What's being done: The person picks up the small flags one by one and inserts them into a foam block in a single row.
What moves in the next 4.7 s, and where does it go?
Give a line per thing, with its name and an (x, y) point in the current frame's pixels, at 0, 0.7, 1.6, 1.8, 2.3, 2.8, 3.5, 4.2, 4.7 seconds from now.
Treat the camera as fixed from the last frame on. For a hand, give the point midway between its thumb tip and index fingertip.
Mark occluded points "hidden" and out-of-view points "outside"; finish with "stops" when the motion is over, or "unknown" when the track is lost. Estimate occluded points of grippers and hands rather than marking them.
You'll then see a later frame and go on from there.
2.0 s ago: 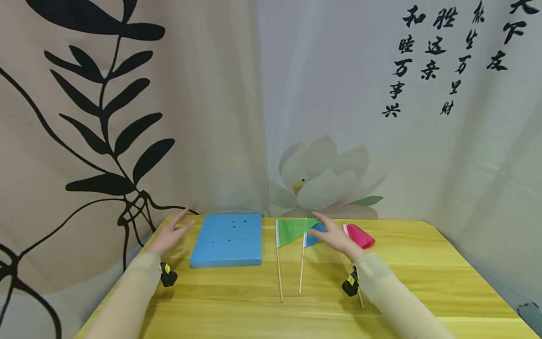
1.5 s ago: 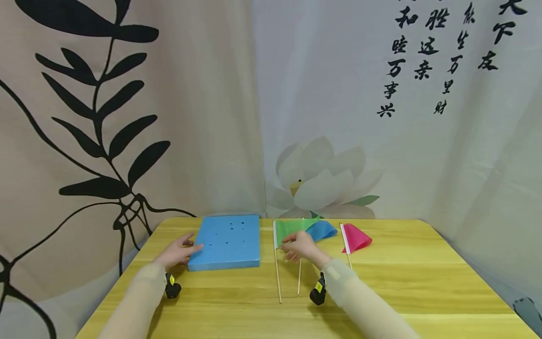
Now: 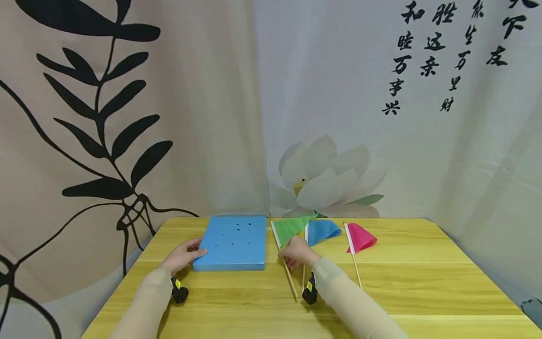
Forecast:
green flag on a stick: (284, 235) (283, 233) (282, 221) (281, 211) (285, 193) (278, 180) (265, 184) (253, 186) (246, 189)
right hand: (277, 259) (273, 249) (273, 232) (272, 225) (271, 210) (259, 200) (239, 203) (227, 205) (221, 208)

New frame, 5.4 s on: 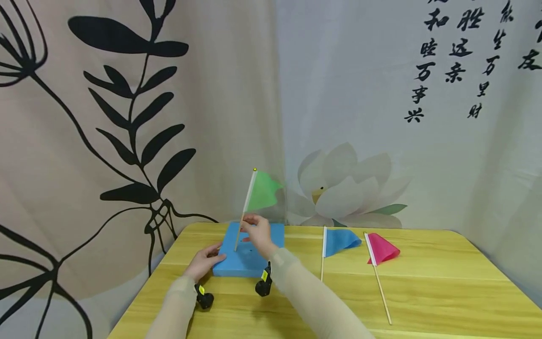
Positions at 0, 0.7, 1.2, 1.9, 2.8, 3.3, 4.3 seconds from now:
right hand: (236, 220) (279, 228) (319, 253) (320, 265) (321, 275) (325, 271) (324, 267)

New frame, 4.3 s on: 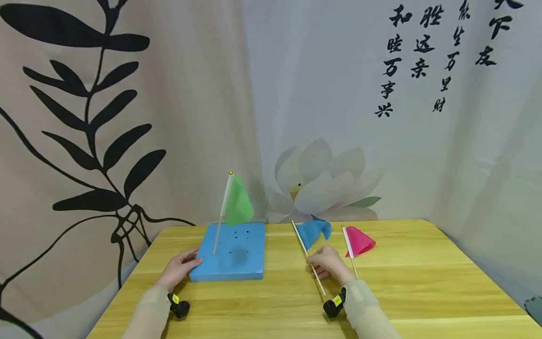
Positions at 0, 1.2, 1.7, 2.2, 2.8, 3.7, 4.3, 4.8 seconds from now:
blue flag on a stick: (309, 238) (308, 230) (307, 216) (319, 190) (310, 186) (274, 193) (264, 193) (258, 191)
right hand: (303, 264) (298, 249) (298, 238) (302, 214) (282, 209) (248, 216) (235, 217) (231, 222)

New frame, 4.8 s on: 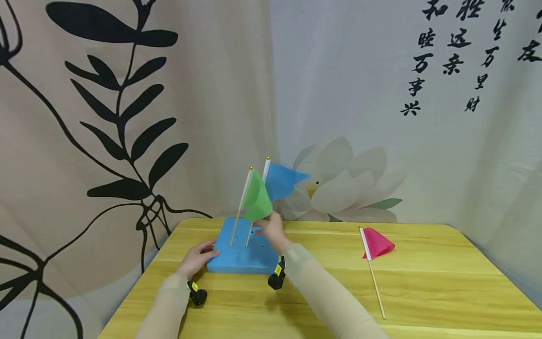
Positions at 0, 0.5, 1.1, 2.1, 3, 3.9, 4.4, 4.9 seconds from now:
right hand: (249, 216) (245, 220) (246, 222) (303, 226) (366, 260) (368, 273) (371, 274) (370, 266)

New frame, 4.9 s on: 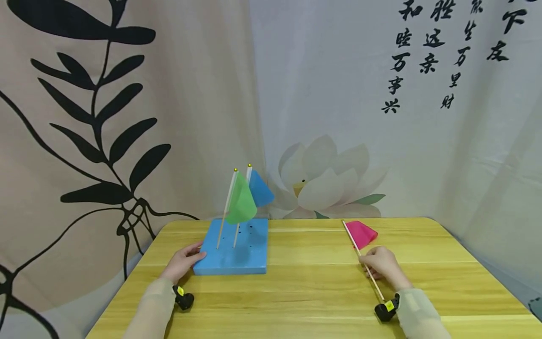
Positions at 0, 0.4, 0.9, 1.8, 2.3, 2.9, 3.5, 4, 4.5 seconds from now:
pink flag on a stick: (359, 238) (360, 238) (357, 237) (355, 222) (353, 197) (345, 193) (323, 186) (308, 182) (294, 182)
right hand: (355, 261) (352, 252) (348, 253) (347, 241) (342, 223) (330, 220) (302, 215) (283, 207) (264, 209)

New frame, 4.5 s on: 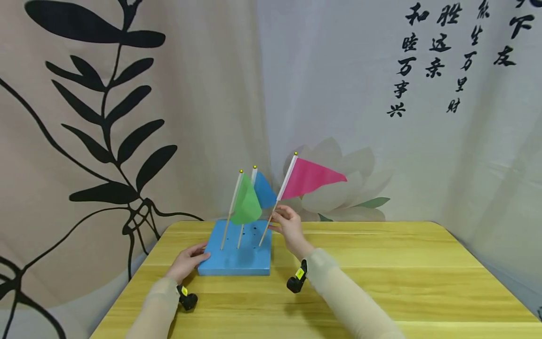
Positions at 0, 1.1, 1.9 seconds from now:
pink flag on a stick: (299, 185) (280, 197) (276, 198)
right hand: (268, 210) (257, 219) (259, 219)

